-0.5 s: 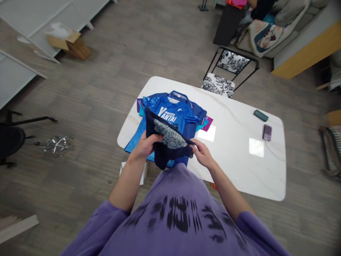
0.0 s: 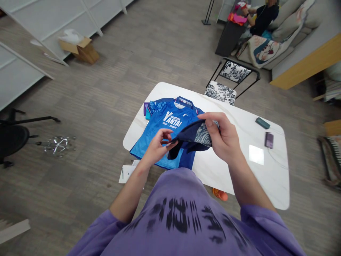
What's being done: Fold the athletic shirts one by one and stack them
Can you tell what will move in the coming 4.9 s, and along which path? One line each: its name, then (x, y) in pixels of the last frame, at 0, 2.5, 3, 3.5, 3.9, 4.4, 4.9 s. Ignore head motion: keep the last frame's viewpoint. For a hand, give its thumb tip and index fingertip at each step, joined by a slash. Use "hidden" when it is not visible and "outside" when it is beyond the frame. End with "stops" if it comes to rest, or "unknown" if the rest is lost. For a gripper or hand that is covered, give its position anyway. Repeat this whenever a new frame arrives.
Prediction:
navy T-shirt with gray patterned shoulders: (193, 137) (159, 133) (159, 133) (159, 133) hidden hidden hidden
left hand: (175, 144)/(171, 133) (195, 166)/(192, 153) (249, 152)/(244, 145) (245, 152)/(239, 145) (244, 152)/(239, 145) (245, 153)/(241, 144) (244, 153)/(242, 144)
right hand: (210, 125)/(200, 118) (258, 195)/(264, 202) (280, 154)/(281, 153) (271, 144)/(276, 144) (270, 144)/(275, 144) (279, 145)/(282, 145) (280, 140)/(278, 138)

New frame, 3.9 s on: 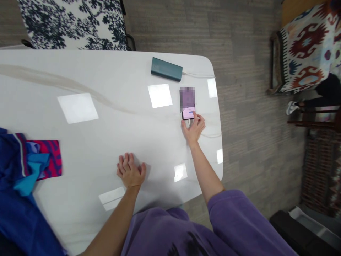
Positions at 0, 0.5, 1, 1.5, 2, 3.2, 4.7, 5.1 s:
right hand: (184, 121)/(194, 113) (195, 120)/(202, 113) (199, 102)/(198, 95) (197, 103)/(195, 96) (196, 103)/(195, 96) (191, 104)/(194, 93) (199, 99)/(199, 91) (199, 100)/(199, 93)

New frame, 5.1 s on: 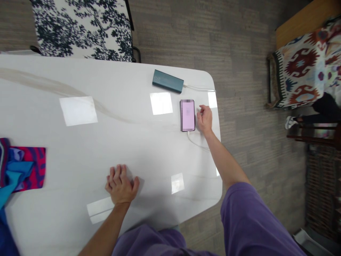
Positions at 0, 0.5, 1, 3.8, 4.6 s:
navy T-shirt with gray patterned shoulders: hidden hidden hidden (44, 243) (114, 215)
left hand: (136, 176)/(123, 166) (136, 176)/(123, 166) (137, 176)/(123, 165) outside outside

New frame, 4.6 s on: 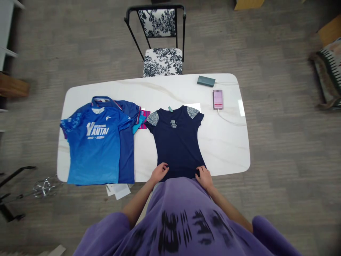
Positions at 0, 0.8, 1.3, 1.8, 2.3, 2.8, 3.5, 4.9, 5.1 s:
navy T-shirt with gray patterned shoulders: (177, 142) (172, 142) (176, 143) (185, 144) (185, 141) (189, 143) (183, 142) (176, 146) (173, 154)
left hand: (168, 168)/(169, 166) (146, 124)/(144, 127) (152, 119)/(150, 121) (178, 120)/(177, 117) (174, 134)/(179, 118) (201, 122)/(199, 119) unknown
right hand: (197, 175)/(195, 171) (154, 182)/(156, 181) (161, 185)/(161, 184) (186, 182)/(187, 180) (173, 179)/(174, 173) (207, 171)/(210, 170) (194, 178)/(194, 177) (188, 181)/(187, 178) (186, 195)/(184, 187)

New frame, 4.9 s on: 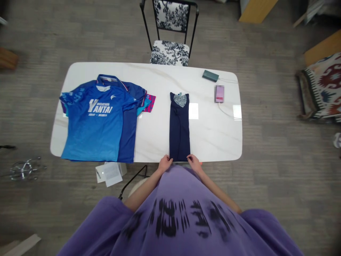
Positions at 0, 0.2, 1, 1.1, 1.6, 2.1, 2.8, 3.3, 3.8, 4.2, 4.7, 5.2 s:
navy T-shirt with gray patterned shoulders: (180, 128) (177, 133) (179, 117) (179, 117) (178, 125) (175, 138) (239, 153) (230, 133) (224, 130) stops
blue Yantai Marathon T-shirt: (97, 122) (97, 122) (97, 122) (97, 122) (97, 122) (97, 122) (97, 122) (97, 122) (97, 122) (97, 122) (96, 121) (111, 122)
right hand: (189, 159)/(187, 157) (186, 170)/(184, 163) (190, 108)/(194, 105) (189, 113)/(192, 112) (184, 140)/(186, 140) (182, 127)/(184, 126) (256, 152)/(252, 151) (231, 133)/(234, 125) (210, 132)/(209, 130) (150, 121)/(152, 122) (129, 99)/(132, 99) (144, 91)/(147, 91)

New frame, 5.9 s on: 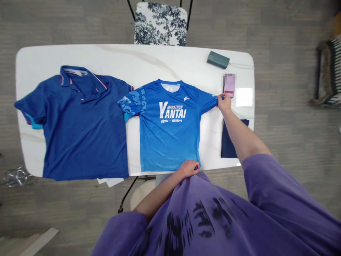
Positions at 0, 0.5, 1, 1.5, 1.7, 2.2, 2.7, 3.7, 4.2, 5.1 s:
blue Yantai Marathon T-shirt: (170, 127) (176, 119) (176, 119) (176, 119) (176, 119) (178, 124) (175, 126) (178, 124) (186, 124) (187, 125)
left hand: (199, 170)/(199, 170) (167, 97)/(163, 90) (163, 105)/(158, 94) (151, 163)/(152, 152) (149, 168)/(152, 158) (124, 115)/(123, 114) (124, 99)/(122, 99) (151, 76)/(148, 76) (174, 107)/(175, 96) (189, 113)/(190, 99)
right hand: (216, 95)/(216, 96) (196, 95)/(196, 89) (192, 106)/(197, 94) (191, 162)/(195, 152) (191, 166)/(195, 156) (151, 167)/(153, 168) (143, 166)/(144, 166) (160, 172)/(157, 167) (173, 169)/(171, 162) (197, 172)/(197, 164)

